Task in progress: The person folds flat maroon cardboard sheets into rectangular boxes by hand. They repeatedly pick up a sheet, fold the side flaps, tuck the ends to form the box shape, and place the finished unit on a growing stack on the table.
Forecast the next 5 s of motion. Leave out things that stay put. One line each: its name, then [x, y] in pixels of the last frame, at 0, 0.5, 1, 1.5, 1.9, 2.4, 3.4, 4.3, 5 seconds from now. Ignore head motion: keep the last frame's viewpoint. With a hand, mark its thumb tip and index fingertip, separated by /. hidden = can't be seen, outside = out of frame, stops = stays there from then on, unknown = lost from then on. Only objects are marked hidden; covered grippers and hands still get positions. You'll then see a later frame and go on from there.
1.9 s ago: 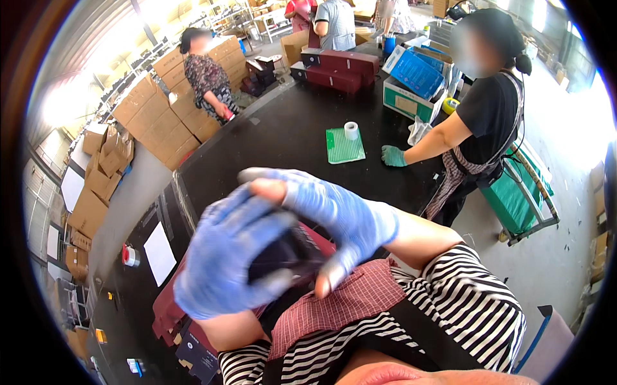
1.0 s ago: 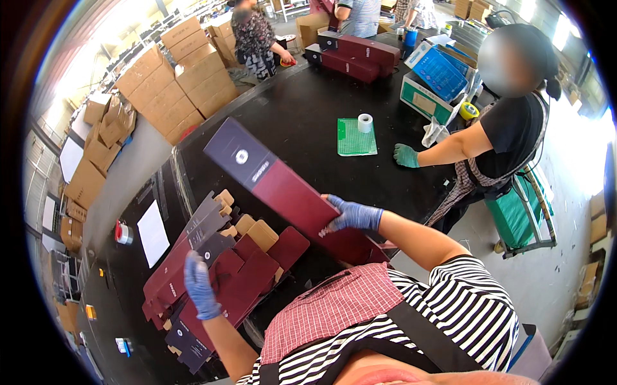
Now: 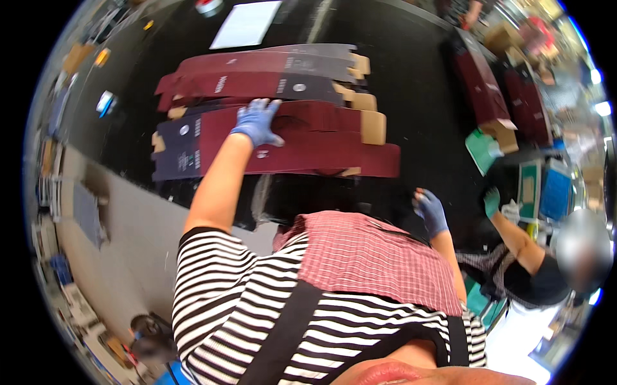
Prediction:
maroon carton with navy end: [270, 144] [276, 172] [283, 183] [278, 157] [402, 112] [441, 110] [518, 209] [507, 234] [509, 219]
left hand: [279, 144]/[276, 98] [325, 174]/[330, 142] [220, 204]/[213, 199] [212, 163]/[224, 153] [373, 135]/[377, 95] [445, 143]/[439, 96] [471, 244]/[505, 140] [480, 273]/[521, 153] [531, 223]/[570, 188]
right hand: [418, 194]/[417, 188] [415, 189]/[418, 179] [310, 165]/[310, 153] [344, 166]/[346, 157] [454, 150]/[475, 115] [454, 222]/[472, 135] [538, 313]/[581, 253] [510, 295]/[522, 269] [503, 300]/[516, 274]

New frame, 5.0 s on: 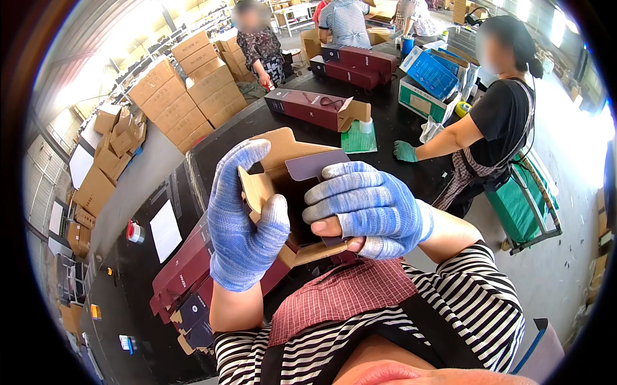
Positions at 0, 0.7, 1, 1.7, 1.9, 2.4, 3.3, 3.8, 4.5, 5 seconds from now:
maroon carton with navy end: [297, 202] [311, 203] [311, 208] [330, 212] [332, 212] [333, 211] [332, 210] [290, 191] [236, 155] [236, 155]
left hand: [278, 198]/[259, 150] [319, 232]/[264, 156] [321, 225]/[248, 148] [320, 239]/[319, 204] [322, 241]/[319, 205] [323, 242]/[317, 209] [324, 272]/[317, 204] [247, 179]/[228, 147] [290, 271]/[282, 262] [279, 290]/[261, 278]
right hand: [350, 240]/[318, 224] [348, 223]/[322, 157] [345, 221]/[314, 182] [357, 259]/[330, 188] [354, 257]/[331, 188] [354, 255]/[331, 191] [351, 257]/[325, 161] [322, 228]/[312, 180] [324, 207]/[323, 209] [328, 173]/[326, 169]

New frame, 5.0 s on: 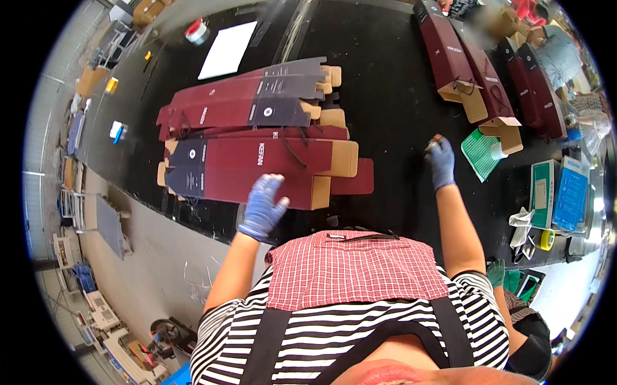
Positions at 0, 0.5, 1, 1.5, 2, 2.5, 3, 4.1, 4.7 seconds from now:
maroon KEFAN carton with cord handle: [255, 168] [242, 174] [255, 185] [238, 159] [238, 159] [241, 154] [245, 151] [233, 89] [394, 171]
flat maroon cardboard sheet: [357, 178] [357, 178] [307, 218] [271, 212] [249, 221] [260, 215] [264, 217] [274, 233] [418, 238]
flat maroon and navy carton blank: hidden hidden hidden [262, 184] [262, 184] [262, 184] [262, 184] [223, 108] [387, 217]
left hand: [286, 201]/[280, 176] [271, 201]/[267, 158] [252, 179]/[246, 132] [260, 219]/[259, 203] [248, 213]/[257, 191] [249, 170]/[267, 155] [249, 189]/[255, 166] [195, 117]/[204, 103] [395, 226]/[432, 218]
right hand: [430, 143]/[432, 136] [382, 183]/[381, 178] [372, 200]/[374, 197] [397, 211]/[408, 198] [290, 238]/[295, 220] [290, 233]/[291, 218] [291, 231]/[292, 218] [312, 220]/[310, 216] [461, 210]/[462, 199]

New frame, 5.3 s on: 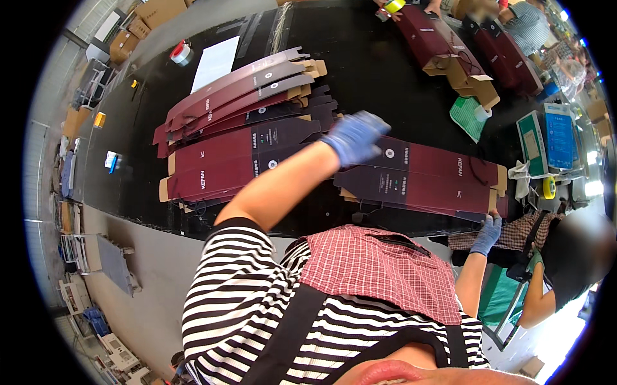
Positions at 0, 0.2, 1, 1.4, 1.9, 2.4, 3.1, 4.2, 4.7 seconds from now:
flat maroon and navy carton blank: [347, 142] [338, 140] [338, 140] [338, 140] [338, 140] [338, 140] [353, 126] [489, 207] [489, 207]
bunch of flat maroon carton blanks: [236, 96] [236, 96] [236, 74] [244, 75] [237, 73] [215, 79] [262, 73] [203, 196] [203, 196]
left hand: [375, 148]/[383, 127] [280, 110]/[273, 83] [243, 97]/[248, 82] [249, 114]/[251, 92] [239, 88]/[244, 78] [236, 87]/[243, 76] [237, 125]/[244, 112] [376, 157]/[376, 150] [379, 160]/[376, 149]
right hand: [488, 215]/[492, 208] [470, 205]/[473, 197] [439, 194]/[441, 188] [436, 195]/[436, 189] [344, 136]/[341, 124] [298, 115]/[292, 103] [336, 165]/[335, 150] [429, 206]/[427, 205] [421, 207]/[418, 208]

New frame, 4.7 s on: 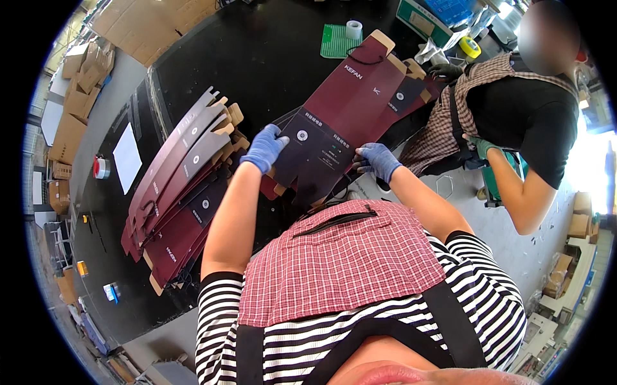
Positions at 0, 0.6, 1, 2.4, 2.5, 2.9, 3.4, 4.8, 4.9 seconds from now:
maroon KEFAN carton with cord handle: [342, 120] outside outside [260, 65] [273, 66] [284, 81] [277, 93] [246, 118] [245, 116]
left hand: [285, 138]/[278, 131] [120, 65]/[141, 28] [155, 47]/[147, 21] [264, 141]/[178, 95] [245, 160]/[173, 87] [181, 163]/[140, 46] [277, 180]/[164, 57] [231, 196]/[165, 112] [228, 194]/[162, 111]
right hand: [355, 149]/[355, 151] outside outside [266, 115]/[241, 51] [291, 108]/[250, 51] [293, 70]/[244, 26] [322, 162]/[244, 76] [307, 188]/[236, 126] [306, 190]/[238, 130]

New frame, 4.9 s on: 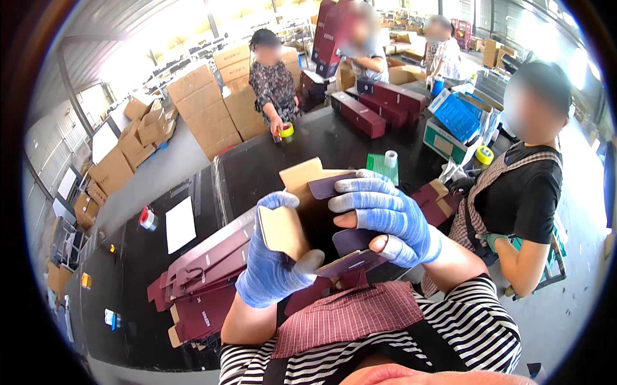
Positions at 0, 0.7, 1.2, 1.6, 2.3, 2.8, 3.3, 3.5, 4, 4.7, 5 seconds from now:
maroon KEFAN carton with cord handle: [323, 221] [330, 228] [327, 225] [342, 226] [343, 234] [343, 232] [316, 185] [311, 175] [322, 148] stops
flat maroon and navy carton blank: [307, 296] [307, 296] [307, 296] [307, 296] [307, 296] [307, 296] [307, 296] [307, 296] [347, 241] [336, 197] [301, 191]
left hand: [322, 256]/[292, 204] [332, 255]/[275, 186] [336, 249]/[318, 188] [330, 251]/[329, 211] [331, 255]/[337, 220] [343, 276]/[345, 202] [331, 251]/[304, 209] [323, 199]/[305, 179] [321, 223]/[318, 221] [307, 214]/[307, 204] [304, 229]/[304, 205]
right hand: [371, 247]/[343, 221] [362, 248]/[332, 200] [356, 246]/[340, 226] [364, 269]/[349, 200] [367, 271]/[353, 206] [364, 268]/[353, 189] [338, 214]/[340, 173] [352, 170]/[360, 155] [377, 232]/[380, 231] [356, 196]/[359, 190] [340, 192]/[333, 156]

